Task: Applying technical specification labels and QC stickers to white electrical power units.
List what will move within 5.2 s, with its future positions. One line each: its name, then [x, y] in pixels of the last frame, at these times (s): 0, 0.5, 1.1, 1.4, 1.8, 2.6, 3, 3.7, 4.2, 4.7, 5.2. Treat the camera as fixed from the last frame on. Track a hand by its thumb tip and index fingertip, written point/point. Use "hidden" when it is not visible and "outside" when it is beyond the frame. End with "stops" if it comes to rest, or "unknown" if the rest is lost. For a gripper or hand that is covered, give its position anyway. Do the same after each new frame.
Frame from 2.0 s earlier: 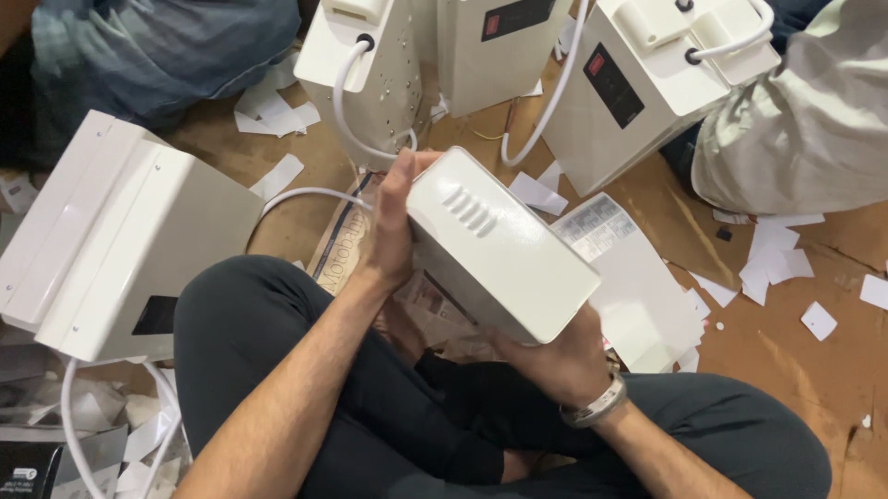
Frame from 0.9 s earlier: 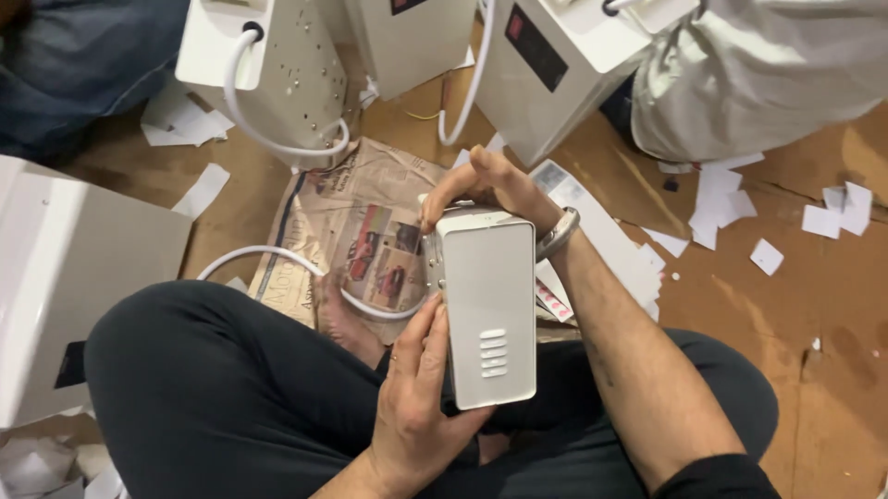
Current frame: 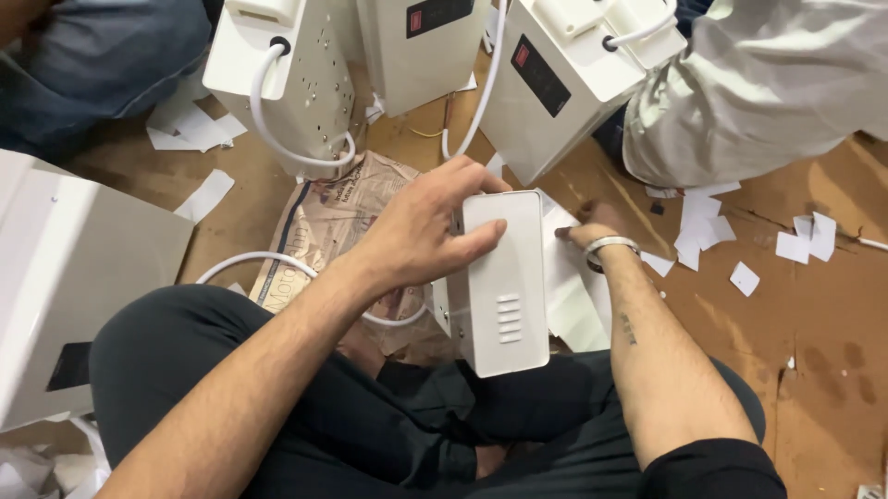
white power unit with vents: [497, 284] [487, 250] [504, 263] [506, 269] [471, 269] stops
sheet of silver specification labels: [572, 284] [607, 225] [640, 273] [577, 310] [558, 258] [580, 270] [574, 261] [549, 234] [543, 229] [547, 229] [564, 233]
left hand: [495, 228]/[499, 198] [466, 194]/[493, 158] [486, 212]/[516, 180] [498, 193]/[524, 178] [523, 168]/[526, 147] [560, 222]/[548, 166] [541, 215]/[555, 174] [531, 193]/[540, 180] [530, 194]/[538, 177] [531, 190]/[538, 169] [525, 195]/[541, 172]
right hand: [558, 232]/[585, 201] [650, 179]/[645, 167] [674, 200]/[666, 184] [543, 212]/[535, 194] [559, 201]/[557, 190] [591, 199]/[573, 193] [570, 201]/[574, 180] [549, 196]/[558, 177] [543, 194]/[559, 185] [545, 194]/[563, 185] [574, 186]/[580, 163]

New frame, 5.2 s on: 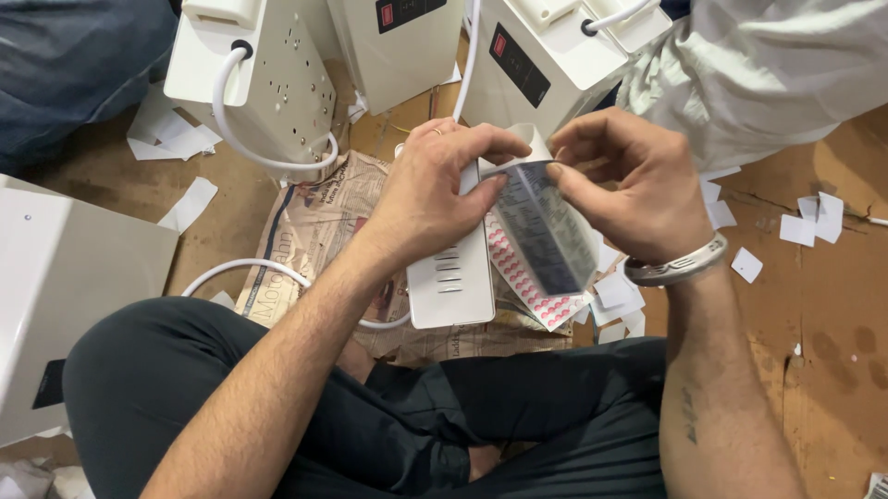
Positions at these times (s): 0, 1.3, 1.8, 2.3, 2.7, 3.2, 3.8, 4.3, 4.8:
white power unit with vents: [450, 263] [479, 256] [479, 256] [485, 253] [487, 299] [505, 323] [509, 320] stops
sheet of silver specification labels: [541, 222] [543, 199] stops
silver specification label: hidden [499, 170] [481, 153] [530, 130] [517, 284] [525, 323] stops
left hand: [503, 183]/[519, 158] [481, 186]/[482, 167] [470, 179]/[462, 167] [473, 196]/[473, 137] [476, 251]/[487, 201] [491, 326]/[517, 277] [493, 321]/[514, 271] [485, 325]/[517, 269] [485, 325]/[517, 269]
right hand: [553, 171]/[559, 147] [519, 158]/[510, 145] [493, 175]/[501, 147] [537, 142]/[527, 138] [529, 295]/[512, 303] [536, 336]/[519, 342] [540, 342]/[518, 348] [539, 335]/[520, 352] [538, 334]/[521, 351]

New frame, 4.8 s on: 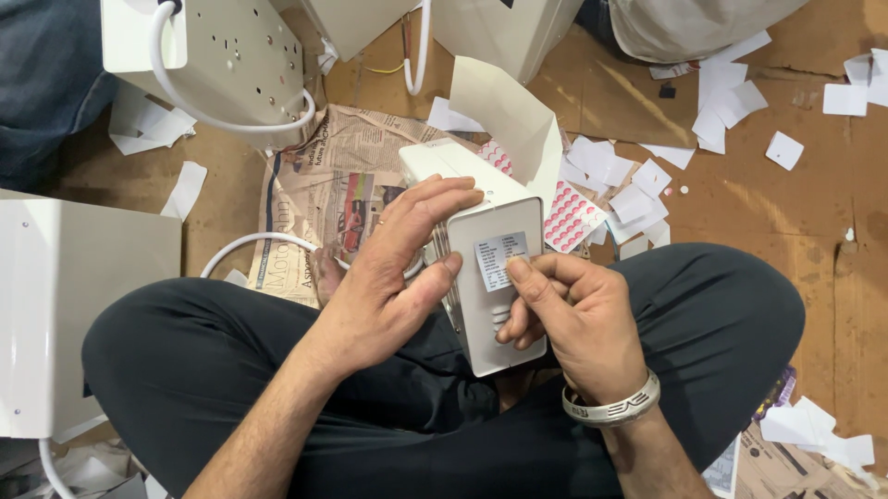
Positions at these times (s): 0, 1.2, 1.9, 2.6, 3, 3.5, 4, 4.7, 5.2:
white power unit with vents: [481, 259] [479, 261] [477, 259] [482, 258] [477, 254] [479, 260] [460, 202] [466, 200] [469, 247]
silver specification label: [502, 259] [502, 257] [503, 252] [489, 227] [481, 219] [486, 224] [464, 149] [464, 145] [474, 201]
left hand: [451, 268]/[472, 201] [450, 267]/[471, 199] [488, 252]/[471, 198] [474, 241]/[455, 173] [464, 238]/[453, 164] [464, 238]/[450, 164] [391, 117]/[431, 98] [450, 110]/[424, 100] [432, 171]/[441, 149]
right hand: [517, 268]/[505, 289] [515, 265]/[506, 285] [516, 262]/[509, 285] [511, 233]/[523, 196] [508, 232]/[514, 189] [500, 199]/[522, 201] [473, 209]/[495, 150] [493, 200]/[502, 154] [624, 167]/[554, 175]

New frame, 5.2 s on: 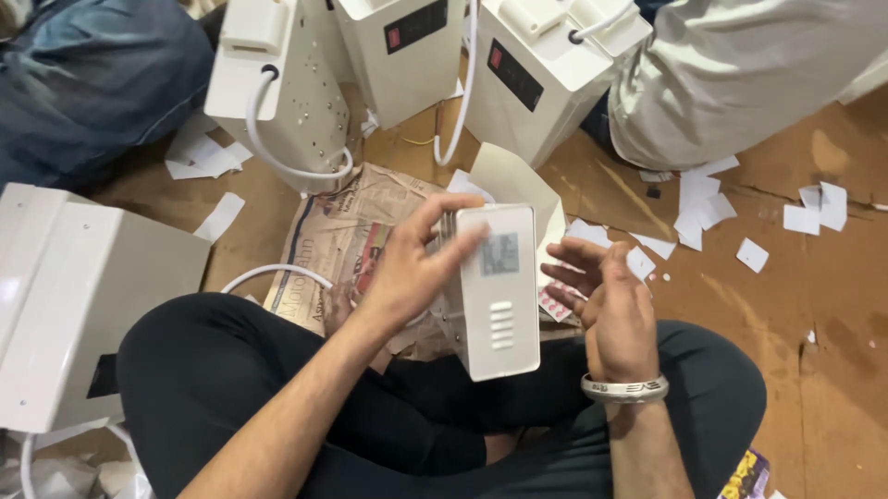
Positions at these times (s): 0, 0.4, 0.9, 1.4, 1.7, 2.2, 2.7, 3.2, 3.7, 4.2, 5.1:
white power unit with vents: [490, 291] [490, 322] [483, 336] [483, 336] [483, 336] [483, 336] [483, 336] [483, 336] [483, 336] [483, 336] [455, 329]
silver specification label: [498, 254] [509, 357] [505, 365] [505, 365] [505, 365] [505, 365] [505, 365] [505, 365] [505, 365] [505, 365] [509, 373]
sheet of pink QC stickers: [558, 301] [558, 301] [557, 295] [644, 126] [436, 153] [432, 174] [527, 233] [537, 221] [526, 218] [528, 222] hidden
small round pink QC sticker: hidden hidden hidden hidden hidden hidden hidden hidden hidden [520, 204] [402, 306]
left hand: [473, 223]/[479, 208] [498, 358]/[490, 298] [466, 290]/[458, 250] [456, 205]/[443, 175] [446, 170]/[443, 145] [429, 170]/[436, 151] [503, 219]/[486, 191] [513, 221]/[519, 189] [520, 219]/[514, 186] [513, 216]/[509, 194] [399, 314]/[401, 305]
right hand: [623, 246]/[563, 245] [655, 229]/[633, 222] [562, 287]/[578, 271] [693, 135]/[692, 129] [544, 195]/[538, 180] [540, 222]/[534, 196] [559, 217]/[554, 193] [553, 220]/[543, 202] [545, 221]/[535, 204] [545, 218]/[532, 204] [452, 366]/[496, 277]

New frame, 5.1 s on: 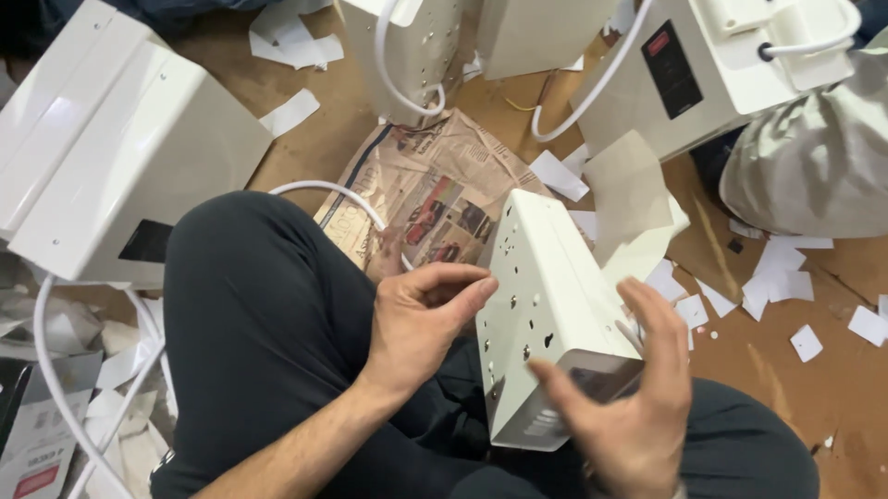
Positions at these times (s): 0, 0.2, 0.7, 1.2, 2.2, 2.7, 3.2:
white power unit with vents: [552, 322] [551, 312] [583, 302] [589, 304] [600, 301] [599, 300] [616, 307]
silver specification label: [590, 383] [600, 362] [665, 314] [667, 320] [673, 319] [674, 317] [683, 317]
small round pink QC sticker: [493, 279] [505, 290] [528, 296] [548, 304] [566, 306] [570, 301] [579, 301]
left hand: [489, 286]/[490, 277] [499, 300]/[500, 289] [520, 305]/[522, 295] [542, 307]/[544, 295] [549, 317]/[563, 307] [530, 344]/[569, 297] [517, 344]/[550, 297]
right hand: [540, 358]/[624, 284] [545, 338]/[632, 284] [622, 289]/[676, 261] [624, 294]/[675, 266] [630, 292]/[683, 262] [634, 289]/[686, 265] [640, 287]/[692, 265]

